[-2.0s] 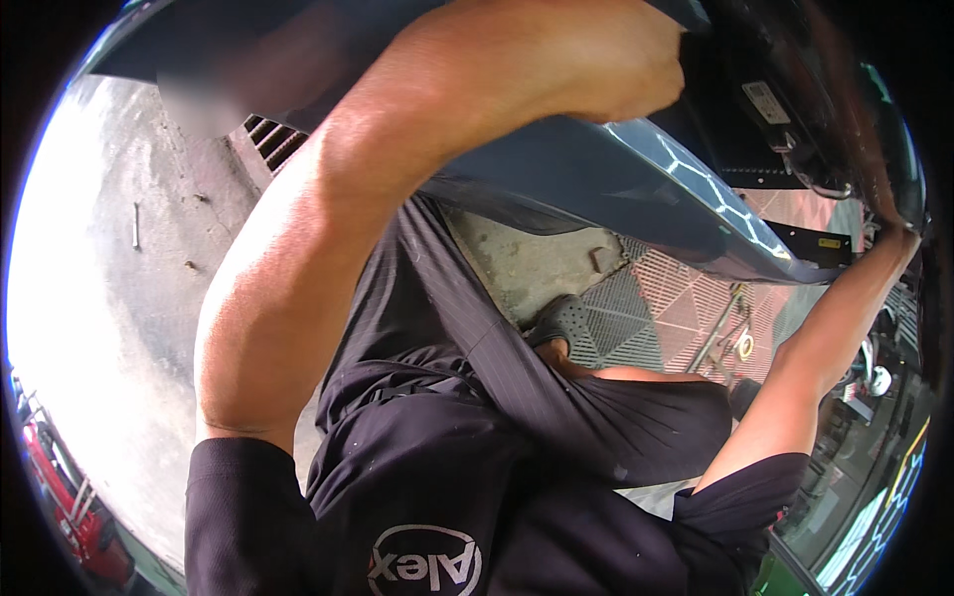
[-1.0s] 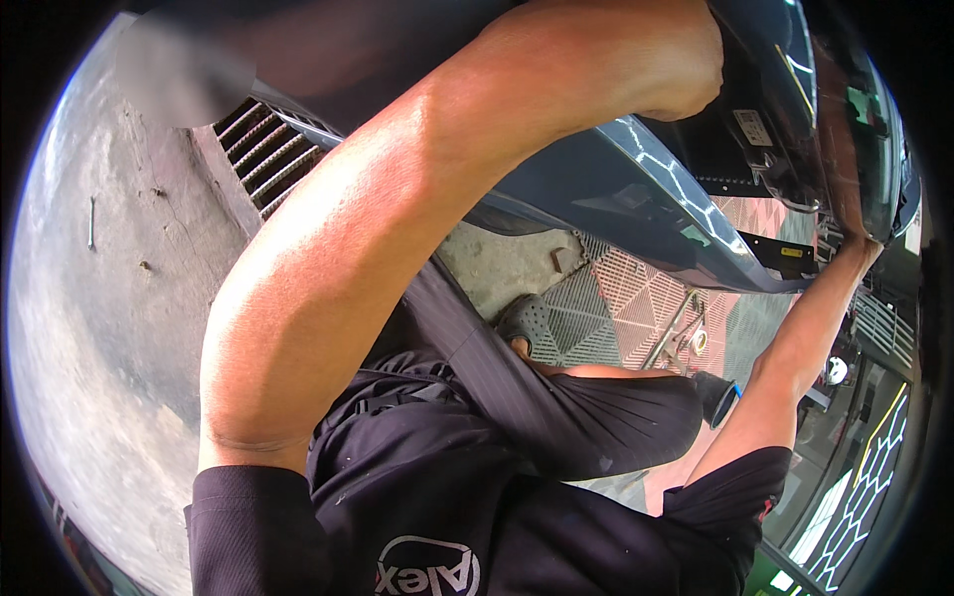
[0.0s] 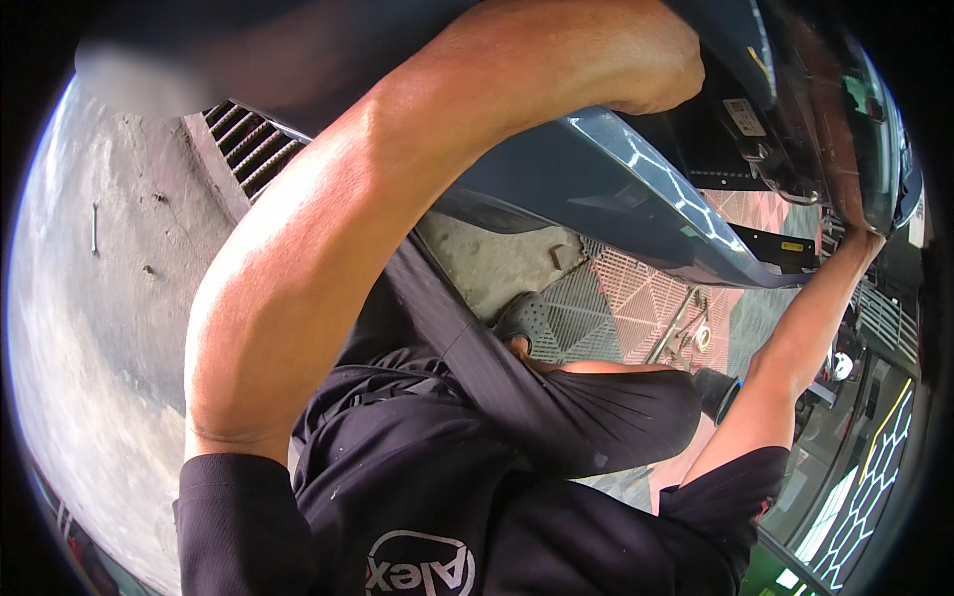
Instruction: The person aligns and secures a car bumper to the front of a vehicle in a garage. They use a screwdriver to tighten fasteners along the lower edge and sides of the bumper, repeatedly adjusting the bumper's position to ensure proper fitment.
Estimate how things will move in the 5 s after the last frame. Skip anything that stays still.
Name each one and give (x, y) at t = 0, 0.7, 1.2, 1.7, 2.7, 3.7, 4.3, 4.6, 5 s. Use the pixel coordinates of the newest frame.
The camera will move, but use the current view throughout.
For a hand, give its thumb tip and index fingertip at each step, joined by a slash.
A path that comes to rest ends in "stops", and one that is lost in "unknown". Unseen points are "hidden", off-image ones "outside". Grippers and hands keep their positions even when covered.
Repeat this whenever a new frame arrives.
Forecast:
T-handle socket wrench: hidden (690, 87) (669, 52) outside (654, 60) (630, 23) (590, 4) (628, 29) (605, 62)
left hand: (653, 87)/(676, 63) (646, 93)/(679, 59) (640, 58)/(649, 49) (647, 22)/(658, 29) (712, 64)/(707, 72) (636, 55)/(616, 45) (596, 52)/(595, 0) (636, 67)/(630, 42) (637, 93)/(643, 28)

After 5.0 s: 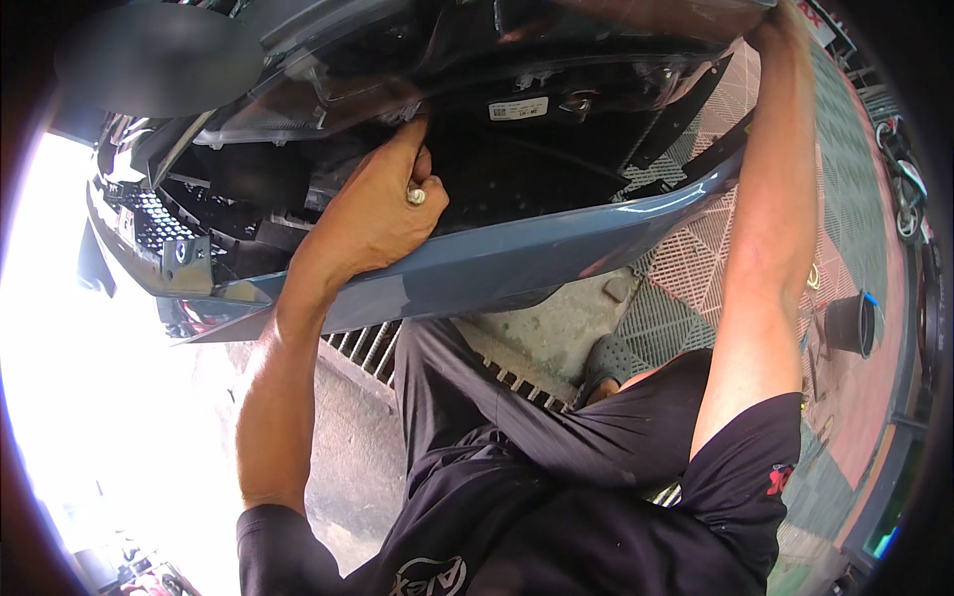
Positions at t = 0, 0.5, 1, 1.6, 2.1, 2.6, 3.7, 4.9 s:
T-handle socket wrench: (414, 185) (426, 156) (369, 193) (389, 184) (388, 174) (402, 179) (403, 194) (396, 202)
left hand: (440, 188)/(428, 125) (431, 183)/(443, 125) (342, 150)/(403, 137) (414, 127)/(422, 143) (412, 114)/(421, 143) (426, 119)/(429, 151) (420, 123)/(419, 116) (416, 141)/(406, 140)

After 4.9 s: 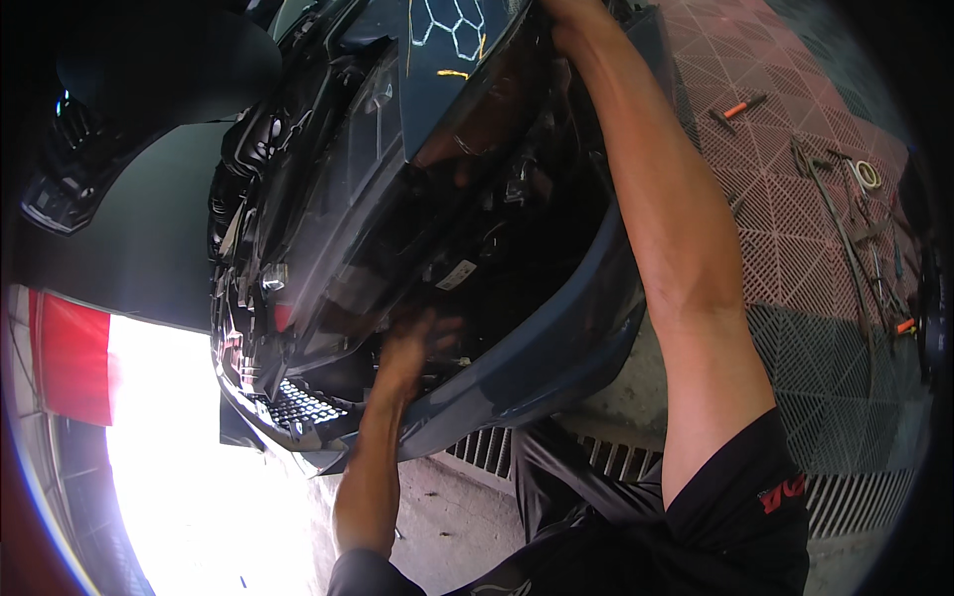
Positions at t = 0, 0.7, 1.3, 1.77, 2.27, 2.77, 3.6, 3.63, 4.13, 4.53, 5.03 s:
T-handle socket wrench: (440, 355) (423, 369) (429, 361) (402, 375) (414, 361) (398, 361) (409, 360) (409, 361) (416, 353) stops
left hand: (430, 310)/(431, 305) (415, 307)/(417, 313) (428, 335)/(429, 324) (399, 372)/(396, 322) (407, 369)/(403, 336) (398, 371)/(393, 359) (398, 362)/(382, 365) (398, 362)/(385, 365) (406, 353)/(405, 355) (413, 355)/(401, 352) (419, 362)/(402, 352)

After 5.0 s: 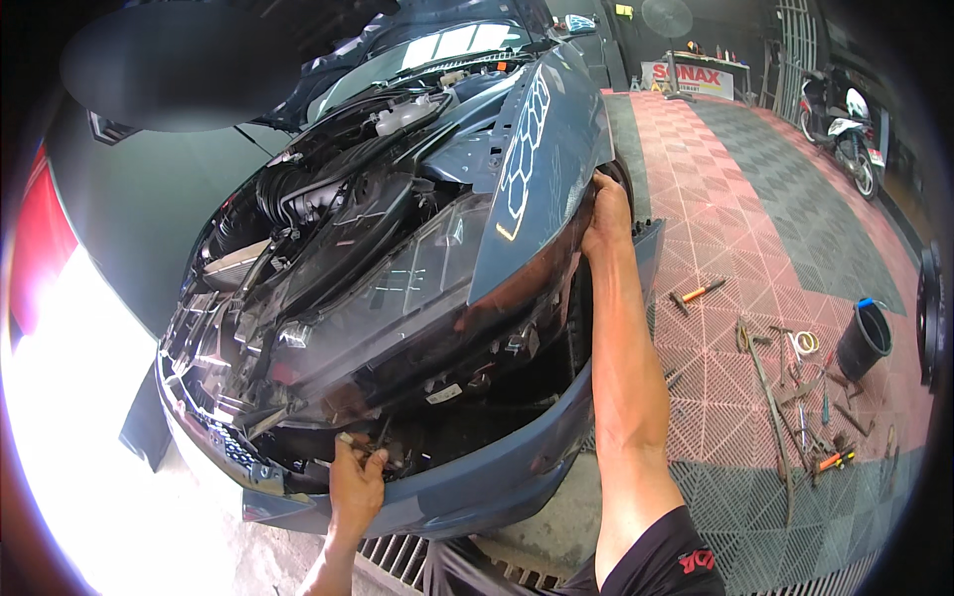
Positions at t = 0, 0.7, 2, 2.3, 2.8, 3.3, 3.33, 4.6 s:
left hand: (382, 454)/(368, 441) (372, 453)/(379, 438) (381, 454)/(366, 439) (378, 452)/(381, 444) (382, 447)/(332, 430) (382, 454)/(376, 444) (380, 455)/(373, 442) (376, 450)/(356, 439)
right hand: (591, 172)/(570, 161) (589, 170)/(568, 159) (595, 153)/(576, 139) (589, 151)/(569, 137) (587, 148)/(565, 135) stops

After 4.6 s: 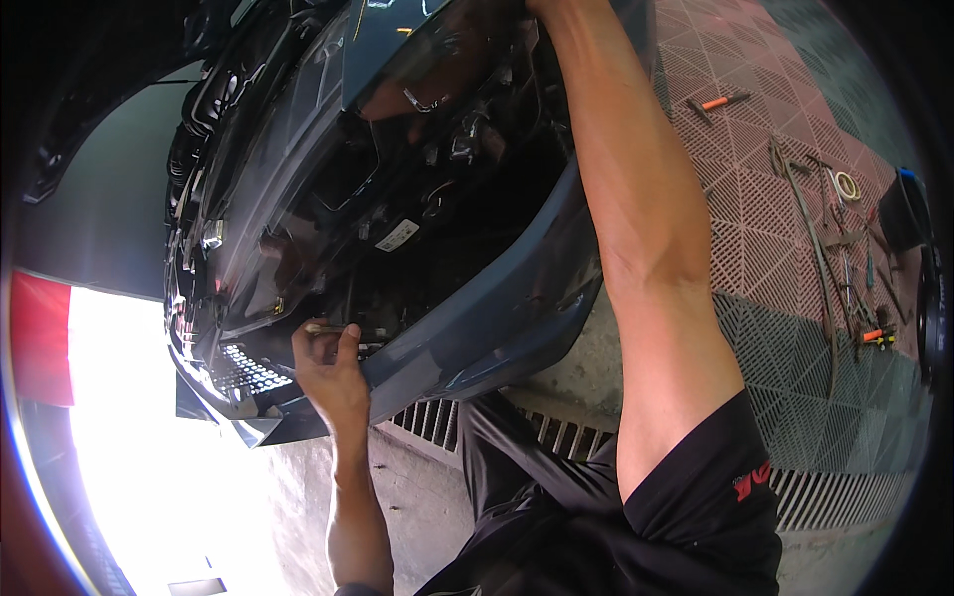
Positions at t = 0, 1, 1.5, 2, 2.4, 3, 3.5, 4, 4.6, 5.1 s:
left hand: (350, 328)/(328, 321) (365, 326)/(302, 322) (354, 329)/(344, 316) (357, 327)/(353, 313) (356, 324)/(298, 320) (338, 327)/(321, 318) (321, 319)/(341, 316) (312, 319)/(323, 317) (329, 326)/(349, 314) (352, 324)/(345, 329)

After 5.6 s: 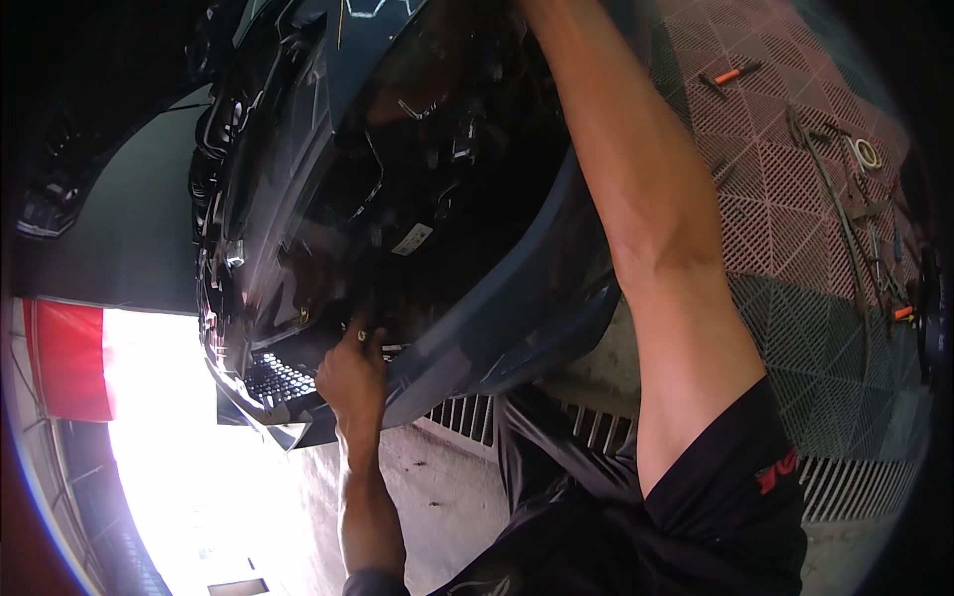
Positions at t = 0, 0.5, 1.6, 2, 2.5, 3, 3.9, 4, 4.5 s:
left hand: (377, 340)/(363, 328) (374, 335)/(370, 321) (387, 328)/(369, 310) (355, 322)/(367, 315) (368, 324)/(342, 327) (377, 325)/(363, 322) (363, 328)/(364, 312) (367, 326)/(359, 315) (362, 318)/(364, 312)

